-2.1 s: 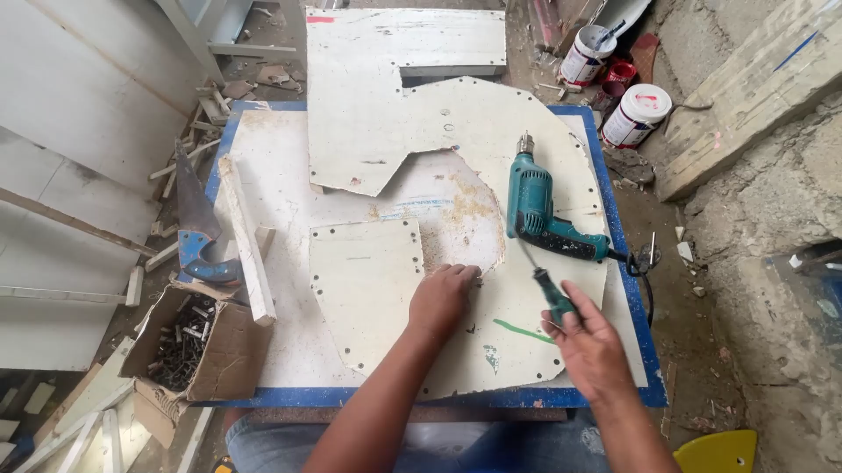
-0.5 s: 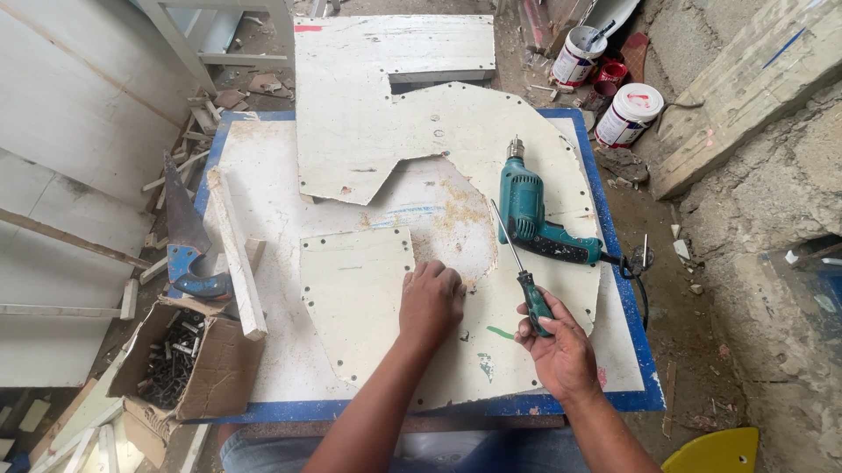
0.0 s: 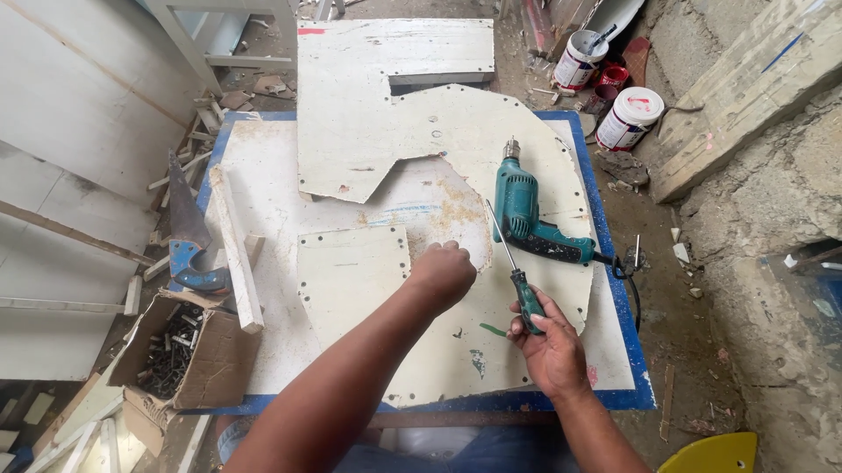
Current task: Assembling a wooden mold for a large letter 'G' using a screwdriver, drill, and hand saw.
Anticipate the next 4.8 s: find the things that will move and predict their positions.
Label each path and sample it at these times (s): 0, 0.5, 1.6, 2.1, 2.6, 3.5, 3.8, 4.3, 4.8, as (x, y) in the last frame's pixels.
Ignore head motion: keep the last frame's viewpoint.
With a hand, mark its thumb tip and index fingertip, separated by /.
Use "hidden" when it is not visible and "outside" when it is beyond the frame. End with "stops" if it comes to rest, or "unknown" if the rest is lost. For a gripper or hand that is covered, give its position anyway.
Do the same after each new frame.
left hand: (452, 273)/(451, 283) (457, 272)/(454, 283) (452, 267)/(454, 272) (453, 281)/(451, 288) (435, 281)/(438, 290) (430, 278)/(433, 288) (439, 279)/(439, 283) (433, 273)/(436, 275) (423, 279)/(428, 286)

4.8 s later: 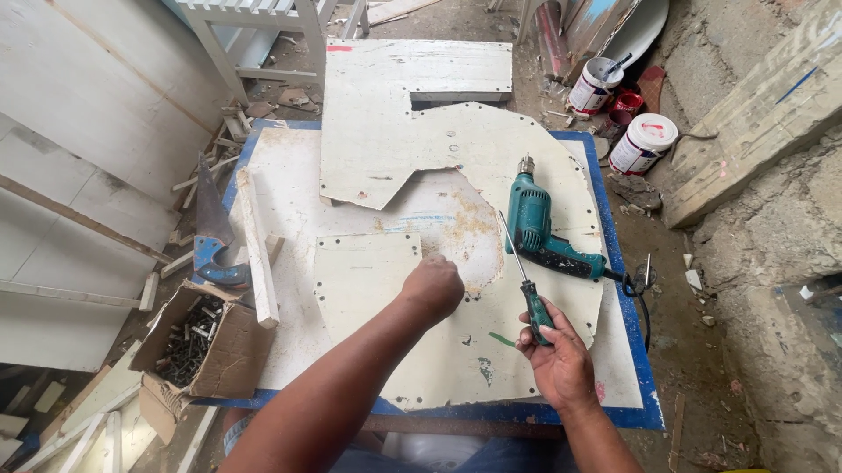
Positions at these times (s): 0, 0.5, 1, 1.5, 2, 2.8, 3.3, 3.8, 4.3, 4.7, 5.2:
left hand: (434, 287)/(438, 294) (430, 289)/(433, 297) (427, 283)/(428, 298) (435, 261)/(425, 273) (188, 248)/(180, 280) (406, 303)/(426, 282) (420, 288)/(419, 304) (430, 285)/(426, 295) (433, 272)/(423, 281) (414, 295)/(418, 305) (420, 288)/(422, 296)

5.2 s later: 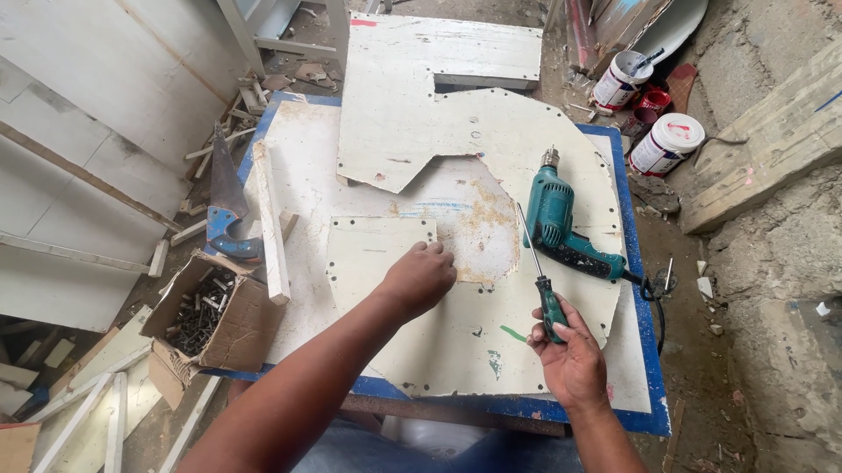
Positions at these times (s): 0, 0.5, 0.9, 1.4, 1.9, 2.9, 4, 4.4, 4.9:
left hand: (435, 275)/(436, 283) (440, 270)/(439, 276) (442, 271)/(436, 276) (446, 272)/(440, 276) (424, 231)/(429, 235) (31, 259)/(71, 269) (441, 300)/(451, 301) (445, 282)/(458, 292) (473, 287)/(474, 296)

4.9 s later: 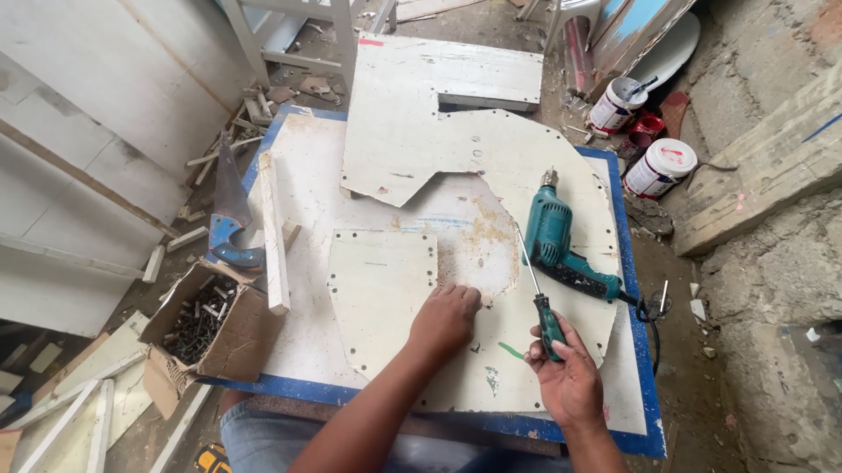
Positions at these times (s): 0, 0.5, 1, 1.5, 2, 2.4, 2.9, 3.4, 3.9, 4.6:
green-handled screwdriver: (543, 310) (579, 338) (635, 407) (619, 368) (611, 369) (612, 374) (618, 384) stops
left hand: (471, 306)/(472, 314) (474, 308)/(468, 314) (476, 310)/(471, 318) (473, 310)/(471, 317) (477, 310)/(471, 317) (476, 310)/(470, 317) (474, 310)/(473, 317) (480, 327)/(472, 332) (457, 342)/(461, 326) (463, 346)/(460, 335)
right hand: (558, 348)/(549, 316) (604, 366)/(590, 341) (633, 421)/(649, 395) (617, 378)/(621, 356) (625, 377)/(623, 356) (626, 378)/(624, 358) (656, 380)/(646, 362) (642, 363)/(654, 345) (543, 285)/(576, 246) (541, 282)/(576, 248)

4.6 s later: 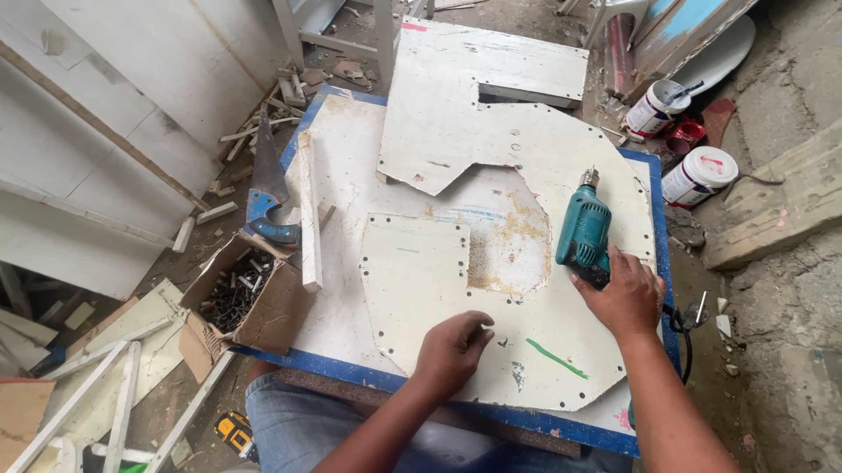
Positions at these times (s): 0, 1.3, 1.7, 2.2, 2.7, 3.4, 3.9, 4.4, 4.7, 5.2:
left hand: (490, 334)/(488, 323) (490, 337)/(493, 325) (489, 337)/(494, 326) (489, 322)/(493, 312) (481, 274)/(468, 266) stops
right hand: (572, 278)/(611, 246) (572, 277)/(610, 248) (572, 277)/(610, 248) (574, 277)/(609, 248) (633, 223)/(635, 224) (648, 182)/(648, 184) (641, 184)/(650, 193) (645, 184)/(654, 190) (649, 180)/(651, 188) (652, 175)/(650, 183)

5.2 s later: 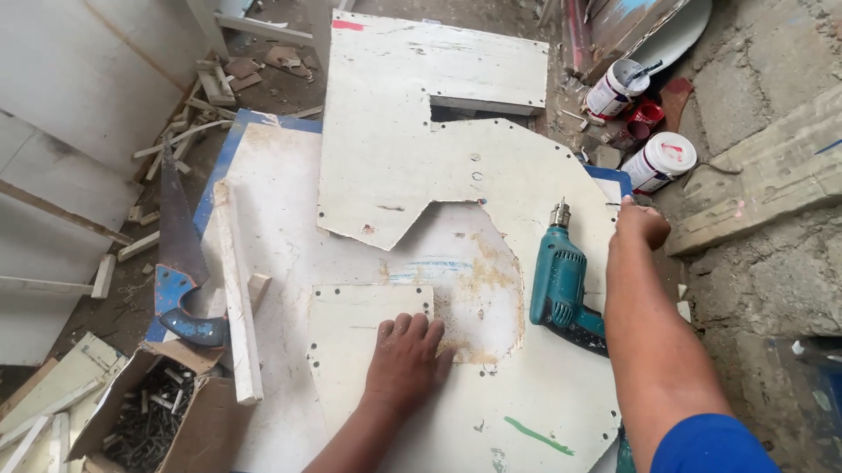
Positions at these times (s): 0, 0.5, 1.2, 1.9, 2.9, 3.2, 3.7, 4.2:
right hand: (626, 199)/(624, 208) (621, 186)/(623, 193) (609, 159)/(609, 184) (630, 167)/(590, 202) (626, 194)/(638, 185) (630, 189)/(628, 198) (619, 165)/(583, 186) (603, 185)/(596, 199)

